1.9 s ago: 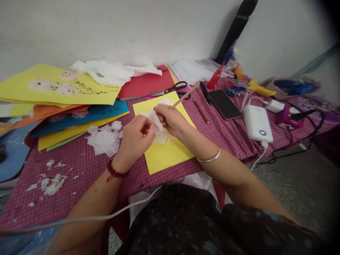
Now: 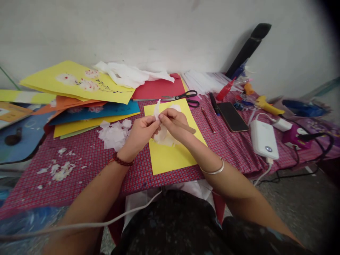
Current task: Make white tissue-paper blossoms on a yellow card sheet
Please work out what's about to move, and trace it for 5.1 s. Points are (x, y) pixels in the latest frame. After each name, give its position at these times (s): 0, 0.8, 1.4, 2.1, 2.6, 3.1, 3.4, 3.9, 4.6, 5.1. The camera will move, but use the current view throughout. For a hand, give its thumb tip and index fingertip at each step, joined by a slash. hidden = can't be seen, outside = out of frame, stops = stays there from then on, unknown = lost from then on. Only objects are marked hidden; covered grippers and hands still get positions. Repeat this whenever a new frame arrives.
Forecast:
flat wooden stick: (183, 126) (192, 111) (198, 105) (192, 111) (183, 116) (187, 114) (190, 113) (190, 115) (179, 116) (183, 112)
long thin white tissue sheet: (158, 113) (158, 116) (163, 136) (164, 135) (162, 142) (166, 138) (151, 137) (148, 140) (151, 137) (157, 150)
left hand: (161, 121)/(159, 129) (152, 124)/(159, 102) (153, 121)/(151, 119) (151, 117)/(148, 116) (155, 119)/(154, 118) (159, 133)/(155, 129) (152, 127)/(152, 118) (145, 128)/(148, 118) (146, 118)/(148, 112) (157, 144)/(154, 145)
right hand: (160, 115)/(163, 122) (161, 114)/(167, 120) (165, 123)/(158, 116) (162, 128)/(165, 130) (161, 141)/(162, 140) unknown

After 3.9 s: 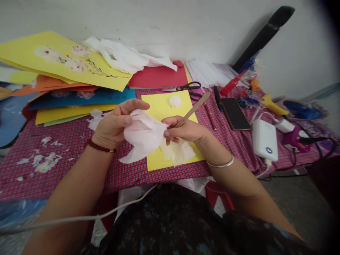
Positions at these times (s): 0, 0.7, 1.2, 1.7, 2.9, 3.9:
flat wooden stick: (194, 109) (181, 109) (186, 105) (181, 104) (220, 95) (261, 79)
long thin white tissue sheet: (143, 135) (146, 131) (152, 146) (153, 149) (136, 96) (177, 99)
left hand: (140, 121)/(145, 109) (143, 109)/(145, 101) (154, 139)/(150, 140) (156, 136)/(155, 137) (95, 84)/(94, 82) (125, 12)/(129, 23)
right hand: (162, 136)/(164, 136) (169, 149)/(169, 146) (164, 138)/(167, 135) (166, 138)/(158, 127) (184, 94)/(191, 101) (207, 84)/(209, 90)

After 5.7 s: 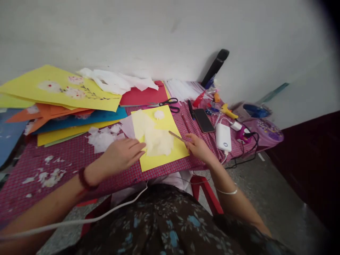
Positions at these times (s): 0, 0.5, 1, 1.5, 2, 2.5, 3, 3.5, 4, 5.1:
black-handled scissors: (167, 103) (167, 103) (167, 103) (167, 103) (167, 103) (165, 105) (189, 102) (177, 195) (160, 192) (160, 187)
square of layered white tissue: (159, 142) (159, 142) (159, 145) (147, 168) (119, 172) (120, 171) (114, 171) (110, 181) (111, 189) (130, 178)
left hand: (143, 153)/(146, 147) (152, 149)/(153, 150) (161, 161)/(164, 146) (130, 163)/(128, 155) (101, 176)/(95, 164) (102, 175)/(100, 164) (97, 179)/(91, 165) (103, 202)/(85, 199) (118, 198)/(120, 188) (136, 190)/(137, 184)
right hand: (186, 143)/(184, 138) (185, 140)/(185, 132) (168, 154)/(164, 152) (152, 150)/(154, 147) (167, 120)/(165, 118) (174, 110)/(168, 101) (193, 106)/(191, 95) (188, 207)/(172, 186) (170, 202)/(159, 190) (164, 197)/(162, 190)

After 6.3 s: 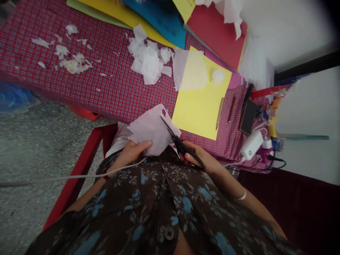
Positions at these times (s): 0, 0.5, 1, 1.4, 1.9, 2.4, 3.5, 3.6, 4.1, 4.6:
black-handled scissors: (181, 145) (178, 138) (177, 135) (183, 135) (170, 137) (168, 141) (171, 139) (171, 139) (183, 132) (182, 133)
square of layered white tissue: (152, 130) (148, 131) (147, 132) (117, 96) (122, 105) (123, 108) (135, 109) (137, 109) (143, 94) (137, 92)
left hand: (154, 140)/(153, 136) (152, 142)/(152, 139) (153, 147)/(152, 143) (122, 105)/(114, 89) (138, 115)/(132, 108) (139, 120)/(133, 114) (140, 120)/(131, 100) (142, 119)/(134, 99) (150, 103)/(138, 74) (146, 97)/(135, 69)
right hand: (184, 155)/(175, 150) (180, 146)/(175, 147) (181, 141)/(175, 143) (196, 152)/(174, 137) (174, 149)/(159, 138) (165, 153)/(158, 139) (174, 158)/(168, 132) (174, 158)/(169, 131) (182, 148)/(171, 128) (181, 147)/(170, 130)

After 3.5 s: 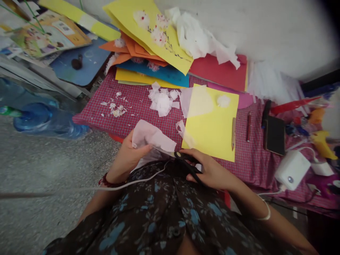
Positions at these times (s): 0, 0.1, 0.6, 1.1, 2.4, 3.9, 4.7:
black-handled scissors: (182, 160) (182, 160) (190, 154) (190, 155) (186, 149) (183, 139) (185, 146)
square of layered white tissue: (152, 137) (154, 137) (157, 127) (153, 126) (162, 130) (134, 122) (139, 125)
left hand: (155, 145)/(150, 131) (157, 144)/(152, 130) (162, 133)/(154, 115) (159, 129)/(152, 112) (157, 126)/(154, 125) (136, 118)/(133, 117) (143, 122)/(142, 120)
right hand: (185, 178)/(179, 153) (185, 178)/(180, 152) (190, 169)/(181, 150) (189, 167)/(181, 152) (184, 164)/(180, 146) (187, 152)/(175, 141) (180, 158)/(172, 143)

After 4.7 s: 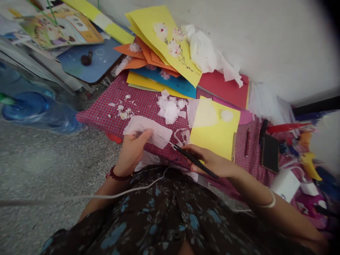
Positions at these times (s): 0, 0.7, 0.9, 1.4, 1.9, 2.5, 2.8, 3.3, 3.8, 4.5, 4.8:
black-handled scissors: (191, 157) (189, 158) (187, 155) (190, 157) (190, 158) (182, 150) (181, 147) (185, 147) (188, 156) (189, 160) (190, 161)
square of layered white tissue: (149, 132) (150, 130) (154, 133) (160, 137) (161, 138) (162, 138) (160, 137) (137, 123) (139, 122) (152, 130) (149, 129)
left hand: (153, 129)/(151, 127) (158, 135)/(154, 128) (163, 137)/(161, 132) (169, 142)/(167, 134) (157, 134)/(154, 129) (162, 135)/(159, 132) (166, 144)/(164, 137) (140, 123)/(138, 121) (144, 126)/(140, 127) (159, 136)/(153, 127) (155, 133)/(150, 129)
right hand: (188, 169)/(178, 152) (186, 171)/(179, 152) (185, 169)/(179, 151) (187, 168)/(180, 155) (187, 170)/(180, 154) (185, 161)/(179, 158) (181, 158)/(176, 151) (193, 163)/(181, 156) (196, 172)/(181, 160) (184, 170)/(178, 153) (187, 172)/(180, 156)

